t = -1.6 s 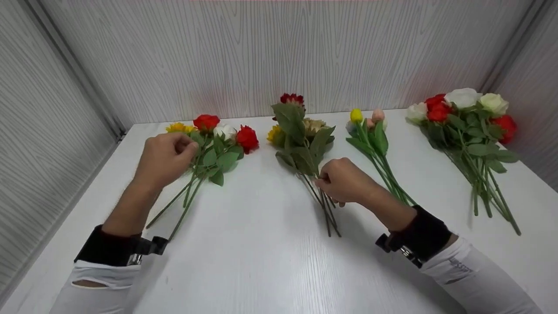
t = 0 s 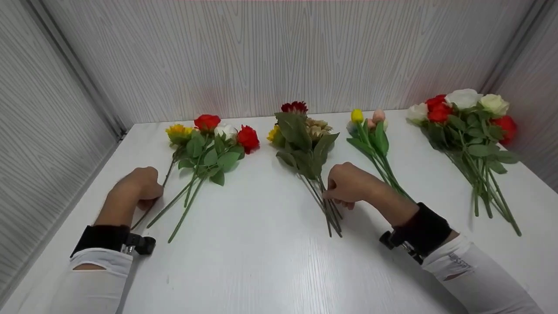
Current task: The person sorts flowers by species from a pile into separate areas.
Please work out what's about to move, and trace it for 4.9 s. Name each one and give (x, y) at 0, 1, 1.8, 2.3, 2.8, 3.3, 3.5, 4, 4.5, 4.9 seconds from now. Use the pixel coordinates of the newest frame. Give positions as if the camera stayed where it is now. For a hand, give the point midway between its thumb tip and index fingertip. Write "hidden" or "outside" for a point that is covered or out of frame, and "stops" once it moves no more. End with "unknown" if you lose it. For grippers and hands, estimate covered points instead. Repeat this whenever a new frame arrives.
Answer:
yellow sunflower: (171, 166) (206, 123) (293, 146) (325, 144) (340, 130) (323, 121) (318, 123) (317, 140) (319, 158) (335, 173)
left hand: (152, 190) (186, 166) (261, 192) (276, 202) (280, 205) (283, 216) (284, 216) (248, 183) (189, 178) (180, 193)
right hand: (323, 196) (319, 188) (286, 198) (286, 184) (312, 151) (295, 169) (288, 184) (305, 185) (312, 200) (314, 197)

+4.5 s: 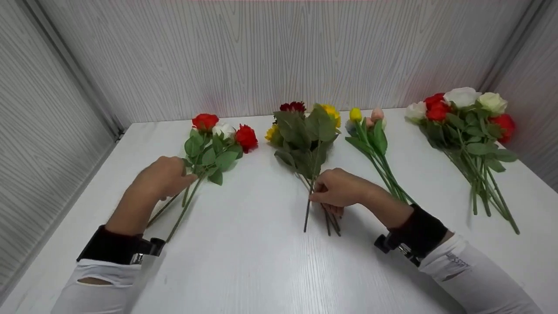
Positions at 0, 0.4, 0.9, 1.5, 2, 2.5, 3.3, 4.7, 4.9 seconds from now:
yellow sunflower: (317, 157) (333, 172) (332, 173) (328, 132) (287, 164) (286, 172) stops
long-stemmed red rose: (208, 166) (208, 166) (207, 167) (209, 166) (209, 163) (207, 142) (246, 120) (334, 143) (340, 130)
left hand: (187, 178) (178, 193) (174, 195) (172, 193) (175, 183) (182, 160) (216, 155) (277, 191) (260, 172)
right hand: (311, 199) (313, 196) (310, 198) (313, 168) (306, 193) (305, 204) (292, 188) (291, 180) (305, 177)

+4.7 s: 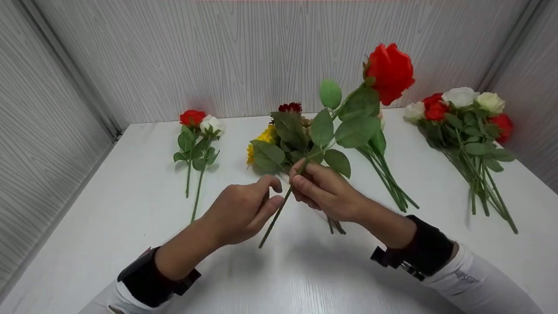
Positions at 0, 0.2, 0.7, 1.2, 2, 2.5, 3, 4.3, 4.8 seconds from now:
long-stemmed red rose: (331, 140) (337, 127) (382, 105) (460, 100) (483, 130) (485, 143) stops
white rose: (204, 166) (204, 166) (204, 166) (206, 166) (204, 159) (199, 146) (198, 127) (266, 124) (290, 138)
left hand: (276, 190) (258, 171) (205, 154) (195, 201) (191, 189) (193, 165) (193, 149) (239, 167) (260, 178)
right hand: (289, 178) (304, 175) (378, 151) (446, 129) (482, 155) (475, 163) unknown

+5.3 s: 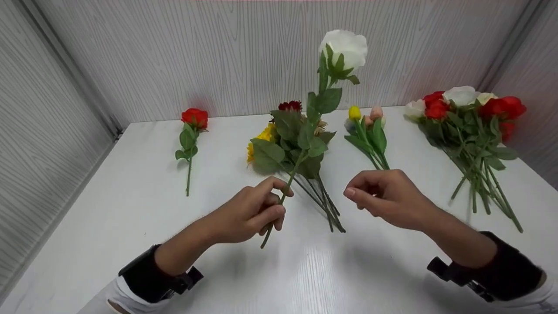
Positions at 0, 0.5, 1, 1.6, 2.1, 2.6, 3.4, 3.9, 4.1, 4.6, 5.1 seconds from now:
white rose: (310, 140) (350, 162) (354, 167) (349, 167) (377, 135) (403, 122) (475, 105) (479, 129) (481, 132) stops
left hand: (285, 200) (309, 232) (311, 234) (268, 180) (232, 159) (195, 164) (179, 188) (177, 193) (179, 189) (182, 190) (185, 177)
right hand: (344, 193) (324, 213) (324, 213) (334, 201) (359, 167) (384, 146) (454, 124) (471, 146) (469, 155) (468, 162) (471, 156)

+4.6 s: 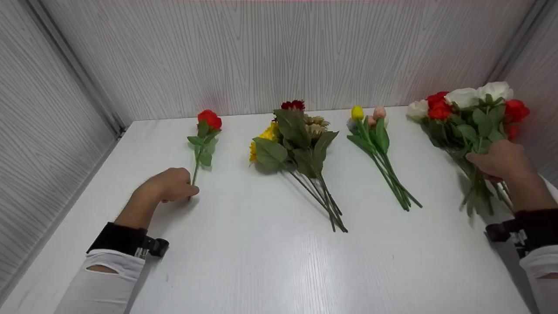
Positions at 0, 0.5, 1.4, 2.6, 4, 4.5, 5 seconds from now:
short-stemmed red rose: (201, 149) (202, 142) (209, 117) (276, 104) (370, 163) (369, 155) (392, 106)
left hand: (184, 188) (188, 175) (195, 162) (255, 177) (307, 252) (303, 234) (271, 184)
right hand: (471, 163) (474, 157) (444, 132) (388, 148) (327, 221) (340, 210) (388, 157)

